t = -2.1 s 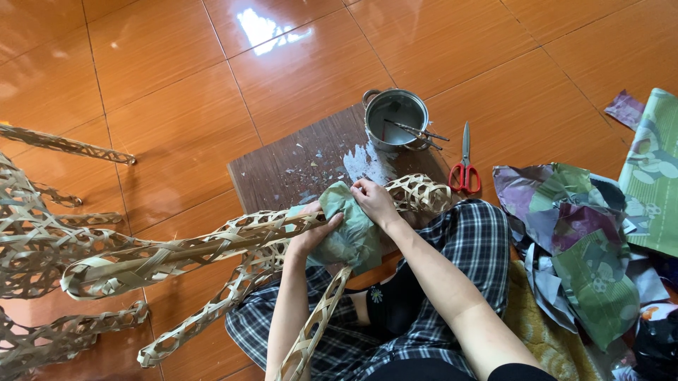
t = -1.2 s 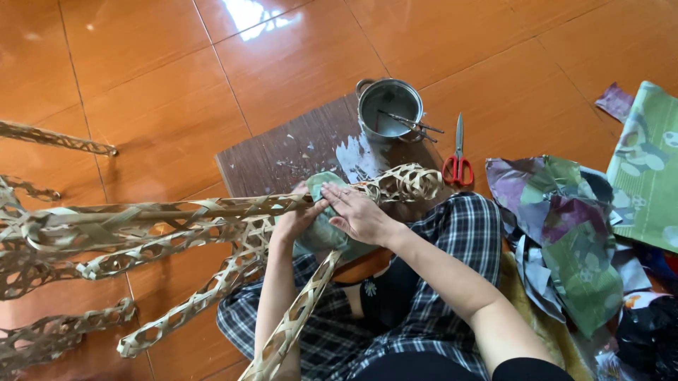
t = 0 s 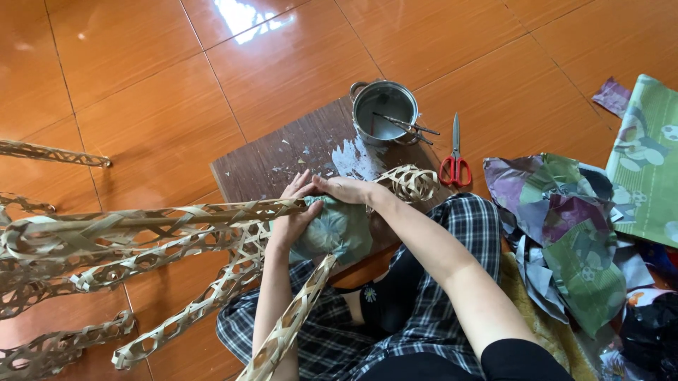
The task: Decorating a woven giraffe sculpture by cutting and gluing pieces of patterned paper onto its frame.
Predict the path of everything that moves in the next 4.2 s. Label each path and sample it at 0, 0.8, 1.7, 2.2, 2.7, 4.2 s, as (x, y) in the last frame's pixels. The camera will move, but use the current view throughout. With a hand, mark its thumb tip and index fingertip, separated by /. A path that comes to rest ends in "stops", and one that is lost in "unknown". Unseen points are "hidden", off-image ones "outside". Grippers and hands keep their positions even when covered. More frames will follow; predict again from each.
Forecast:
woven bamboo giraffe frame: (297, 222) (288, 213) (277, 201) (280, 205) (288, 203) (174, 160)
pale green paper patch: (334, 225) (300, 226) (270, 171) (272, 183) (275, 186) (123, 170)
left hand: (323, 203)/(320, 181) (307, 187)/(302, 179) (202, 153)/(221, 151) (213, 170)/(243, 160) (220, 168)/(245, 161) (168, 174)/(178, 173)
right hand: (308, 173)/(312, 205) (302, 209)/(300, 177) (320, 211)/(307, 192) (311, 180)/(308, 174) (315, 185)/(313, 182) (323, 273)/(297, 244)

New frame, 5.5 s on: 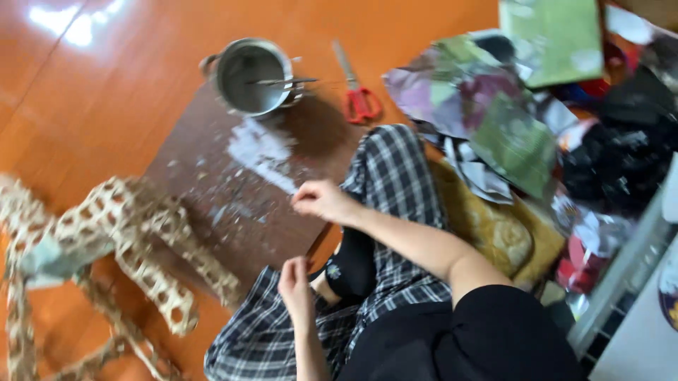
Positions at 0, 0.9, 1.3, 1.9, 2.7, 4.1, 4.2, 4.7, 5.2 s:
small purple patterned paper: (485, 93) (470, 92) (362, 194) (288, 208) (370, 59) (347, 33) stops
thin bamboo strip: hidden hidden hidden hidden (307, 224) (275, 223) (279, 220) (296, 211) (285, 224)
left hand: (301, 264)/(309, 262) (361, 230)/(361, 214) (336, 215)/(329, 201) (264, 225)/(277, 223) (277, 234)/(286, 229) (249, 225)/(247, 222) (260, 221)/(258, 218) (296, 220)/(302, 210) (284, 226)/(289, 226)
right hand: (299, 208)/(295, 207) (452, 124)/(454, 125) (379, 219)/(379, 217) (382, 166)/(377, 166) (378, 72)/(380, 72) (298, 240)/(296, 237) (299, 233)/(294, 232) (298, 200)/(299, 200) (292, 223)/(284, 221)

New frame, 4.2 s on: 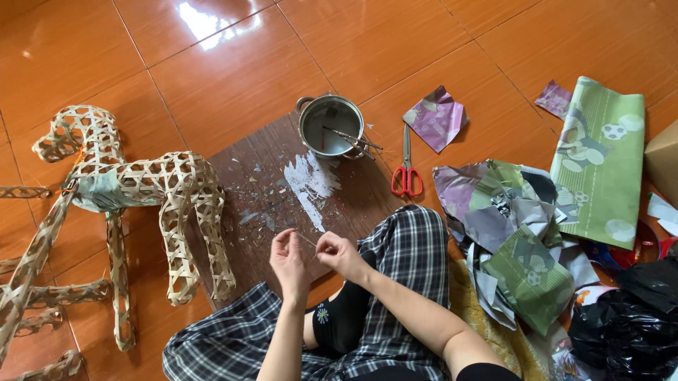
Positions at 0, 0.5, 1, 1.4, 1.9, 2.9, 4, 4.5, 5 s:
gray-lilac patterned paper: (492, 225) (492, 225) (492, 225) (492, 225) (492, 225) (492, 225) (504, 233) (305, 231) (278, 231)
thin bamboo strip: (306, 239) (324, 239) (310, 245) (311, 242) (312, 240) (385, 142) hidden (377, 147) (377, 147)
crumpled wad of paper scraps: (503, 199) (503, 199) (503, 199) (503, 199) (503, 199) (503, 199) (503, 199) (503, 199) (491, 213)
left hand: (293, 233)/(292, 229) (322, 246)/(330, 240) (309, 247)/(313, 249) (310, 245)/(312, 243) (312, 244)/(312, 241) (325, 263)/(330, 261) (344, 273)/(340, 254) (306, 259)/(288, 232) (281, 253)/(262, 234)
right hand: (318, 259)/(315, 256) (331, 230)/(331, 230) (317, 247)/(311, 242) (313, 246)/(313, 245) (312, 244)/(314, 242) (385, 148)/(382, 141) (458, 235)/(467, 232) (428, 214)/(426, 211) (482, 220)/(482, 209)

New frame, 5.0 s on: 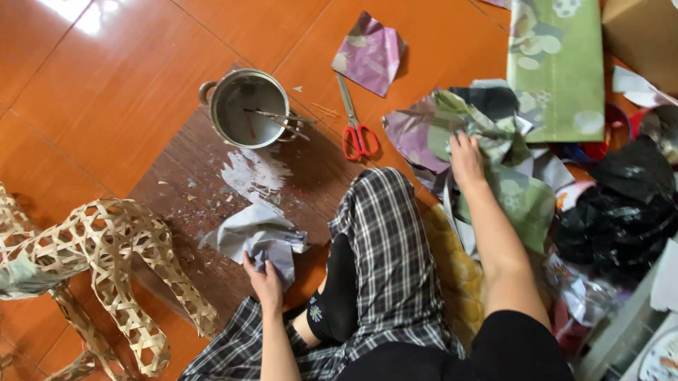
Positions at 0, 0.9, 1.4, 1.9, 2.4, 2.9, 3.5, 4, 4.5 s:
gray-lilac patterned paper: (257, 238) (265, 231) (271, 237) (281, 246) (292, 255) (279, 229) (281, 216) (283, 223) (276, 205)
crumpled wad of paper scraps: (462, 138) (325, 88) (324, 83) stops
left hand: (270, 259)/(243, 248) (274, 255)/(248, 241) (279, 260)/(252, 247) (285, 272)/(244, 248) (273, 292)/(232, 263) (290, 267)/(279, 261) (283, 267)/(274, 256) (269, 275)/(260, 262) (244, 246)/(251, 251)
right hand: (454, 146)/(451, 135) (328, 112)/(326, 105) (333, 141)/(335, 142) (296, 221)/(285, 212) (298, 215)/(293, 210) (307, 199)/(303, 195) (311, 176)/(316, 164) (351, 165)/(329, 176) (333, 179)/(327, 172)

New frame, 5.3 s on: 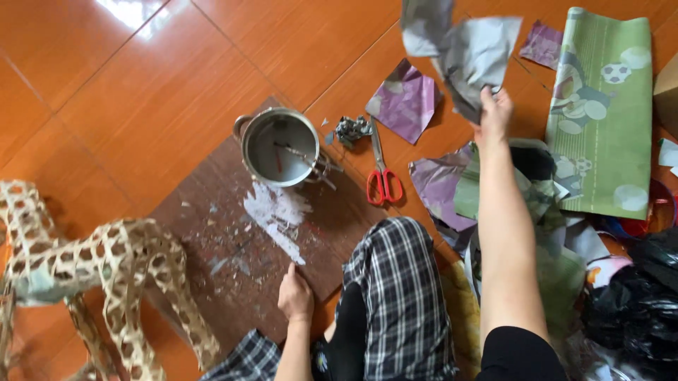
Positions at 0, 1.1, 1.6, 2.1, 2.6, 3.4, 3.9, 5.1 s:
gray-lilac patterned paper: (461, 48) (433, 114) stops
crumpled green patterned paper: (514, 190) (514, 190) (451, 221) (366, 301) (332, 256) (424, 90) (417, 71) (417, 71)
purple and cream patterned paper: (440, 188) (440, 188) (440, 188) (440, 188) (440, 188) (440, 188) (461, 192) (310, 346)
left hand: (295, 273)/(290, 261) (293, 284)/(288, 269) (352, 287)/(325, 255) (324, 306)/(325, 304) (287, 285)/(291, 283) (315, 288)/(312, 277) (315, 286)/(309, 276) (268, 353)/(269, 338)
right hand: (485, 86)/(482, 84) (450, 127)/(462, 102) (451, 215)/(451, 203) (398, 281)/(386, 248) (394, 241)/(396, 236) (483, 90)/(481, 87) (457, 167)/(454, 146) (341, 347)/(329, 359)

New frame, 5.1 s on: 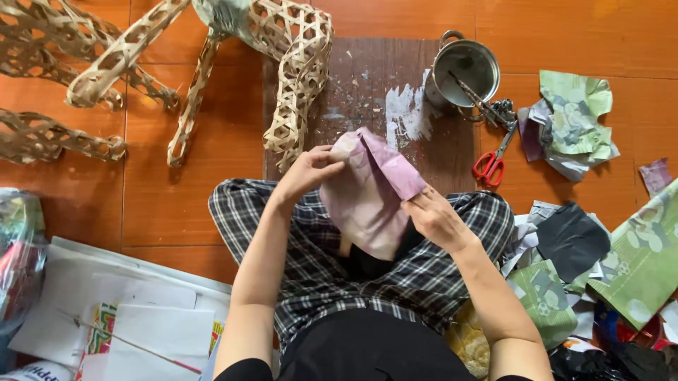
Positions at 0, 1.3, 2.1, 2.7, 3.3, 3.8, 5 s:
purple and cream patterned paper: (371, 190) (382, 136) (377, 134) (368, 133) (369, 130) (375, 137) (368, 130)
wooden glue applicator sticks: (475, 97) (483, 106) (469, 105) (368, 140) (366, 185) (396, 171) (371, 190)
right hand: (409, 204)/(396, 202) (486, 113)/(497, 116) (467, 139)/(459, 128) (393, 173)/(380, 153) (385, 216)/(380, 202) (417, 202)/(415, 185) (391, 217)/(389, 212)

